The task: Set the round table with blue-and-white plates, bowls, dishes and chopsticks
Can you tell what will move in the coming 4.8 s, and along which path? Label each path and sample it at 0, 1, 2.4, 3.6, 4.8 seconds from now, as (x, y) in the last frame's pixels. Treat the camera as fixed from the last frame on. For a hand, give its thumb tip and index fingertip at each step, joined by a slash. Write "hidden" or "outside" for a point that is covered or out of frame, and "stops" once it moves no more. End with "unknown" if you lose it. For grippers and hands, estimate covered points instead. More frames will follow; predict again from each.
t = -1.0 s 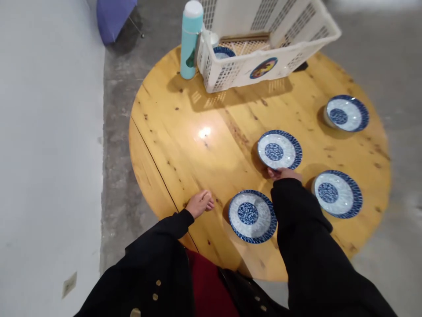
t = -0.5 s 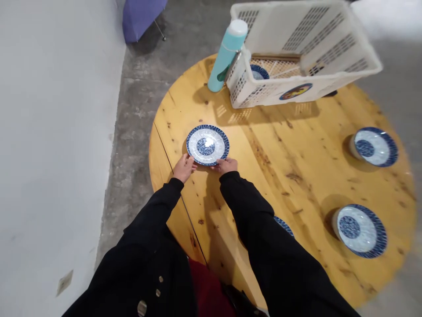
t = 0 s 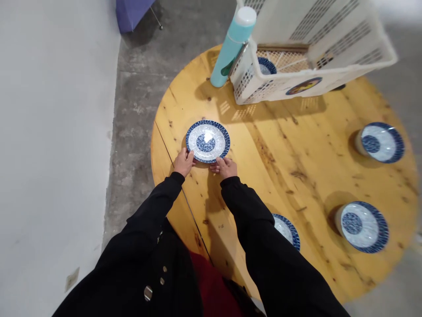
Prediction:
blue-and-white plate: (208, 142) (215, 135) (215, 149) (219, 147) (221, 141)
left hand: (195, 151)/(191, 155) (199, 146)/(194, 146) (199, 156)/(194, 156) (199, 155)/(197, 153) (194, 159)/(191, 159)
right hand: (214, 157)/(217, 160) (220, 221)/(219, 222) (240, 256)/(238, 254) (244, 251)/(242, 253) (246, 245)/(243, 250)

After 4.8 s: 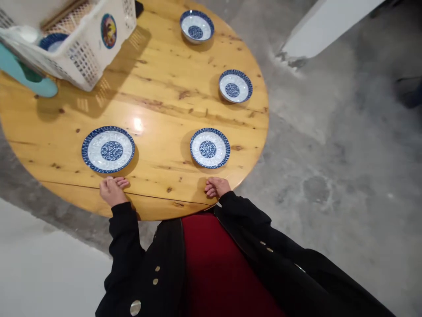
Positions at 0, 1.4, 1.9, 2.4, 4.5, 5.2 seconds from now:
left hand: (110, 177)/(111, 179) (277, 161)/(277, 163) (297, 126)/(296, 128) (292, 88)/(290, 90) outside outside
right hand: (206, 178)/(208, 183) (303, 188)/(292, 190) unknown

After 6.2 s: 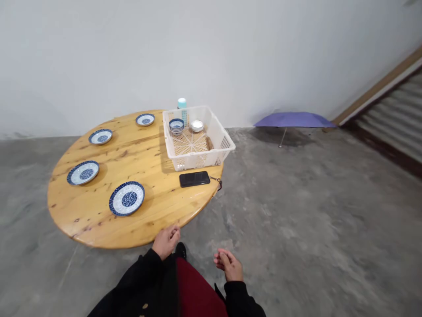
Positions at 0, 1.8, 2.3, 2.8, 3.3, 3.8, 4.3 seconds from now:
stack of blue-and-white bowls: (176, 127) (180, 130) (186, 110) (169, 187) (136, 277) (111, 232) (114, 185)
left hand: (179, 232)/(180, 234) (178, 128)/(175, 133) (182, 110)/(183, 113) (162, 187)/(163, 186) (122, 283)/(132, 278) (97, 229)/(106, 228) (101, 184)/(109, 185)

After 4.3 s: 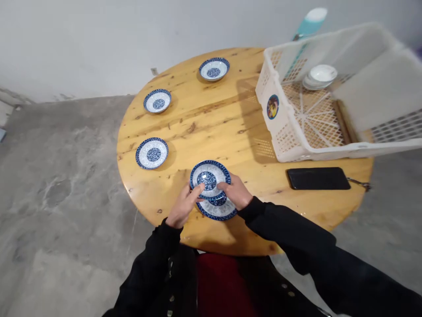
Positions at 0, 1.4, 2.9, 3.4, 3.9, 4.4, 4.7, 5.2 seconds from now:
stack of blue-and-white bowls: (210, 180) (195, 127) stops
blue-and-white bowl: hidden hidden (200, 126) (215, 145) (225, 195) stops
left hand: (205, 184)/(206, 182) (188, 127)/(191, 128) (186, 118)/(187, 115) (194, 138)/(203, 131) (210, 182)/(219, 182) (197, 173)/(205, 172) (187, 182)/(193, 182) (185, 183)/(192, 183)
right hand: (218, 185)/(213, 177) (196, 134)/(200, 129) (205, 124)/(208, 123) (224, 149)/(224, 160) (232, 201)/(236, 211) (231, 200)/(233, 212) (226, 202)/(230, 210) (225, 204)/(229, 209)

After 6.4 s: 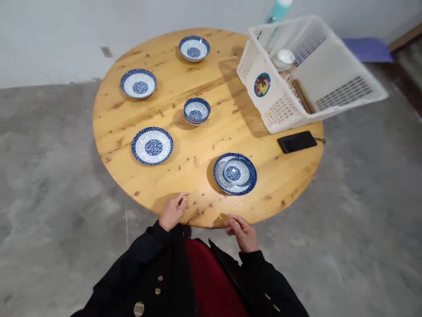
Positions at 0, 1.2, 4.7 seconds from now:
left hand: (186, 199)/(190, 197) (116, 258)/(126, 244) (151, 130)/(149, 137)
right hand: (229, 218)/(227, 217) (171, 254)/(172, 245) (151, 154)/(159, 157)

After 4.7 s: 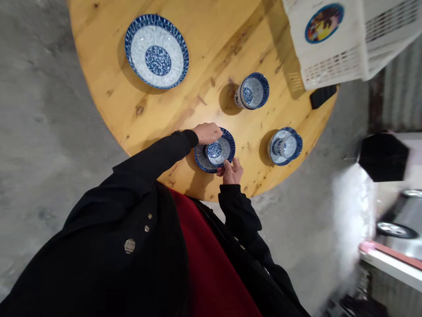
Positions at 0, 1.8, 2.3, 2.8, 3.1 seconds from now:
blue-and-white bowl: hidden hidden hidden (241, 98) (184, 148)
left hand: (221, 134)/(216, 142) (196, 136)/(198, 135) (185, 135)/(188, 134) (191, 117)/(192, 118) (173, 150)/(172, 151)

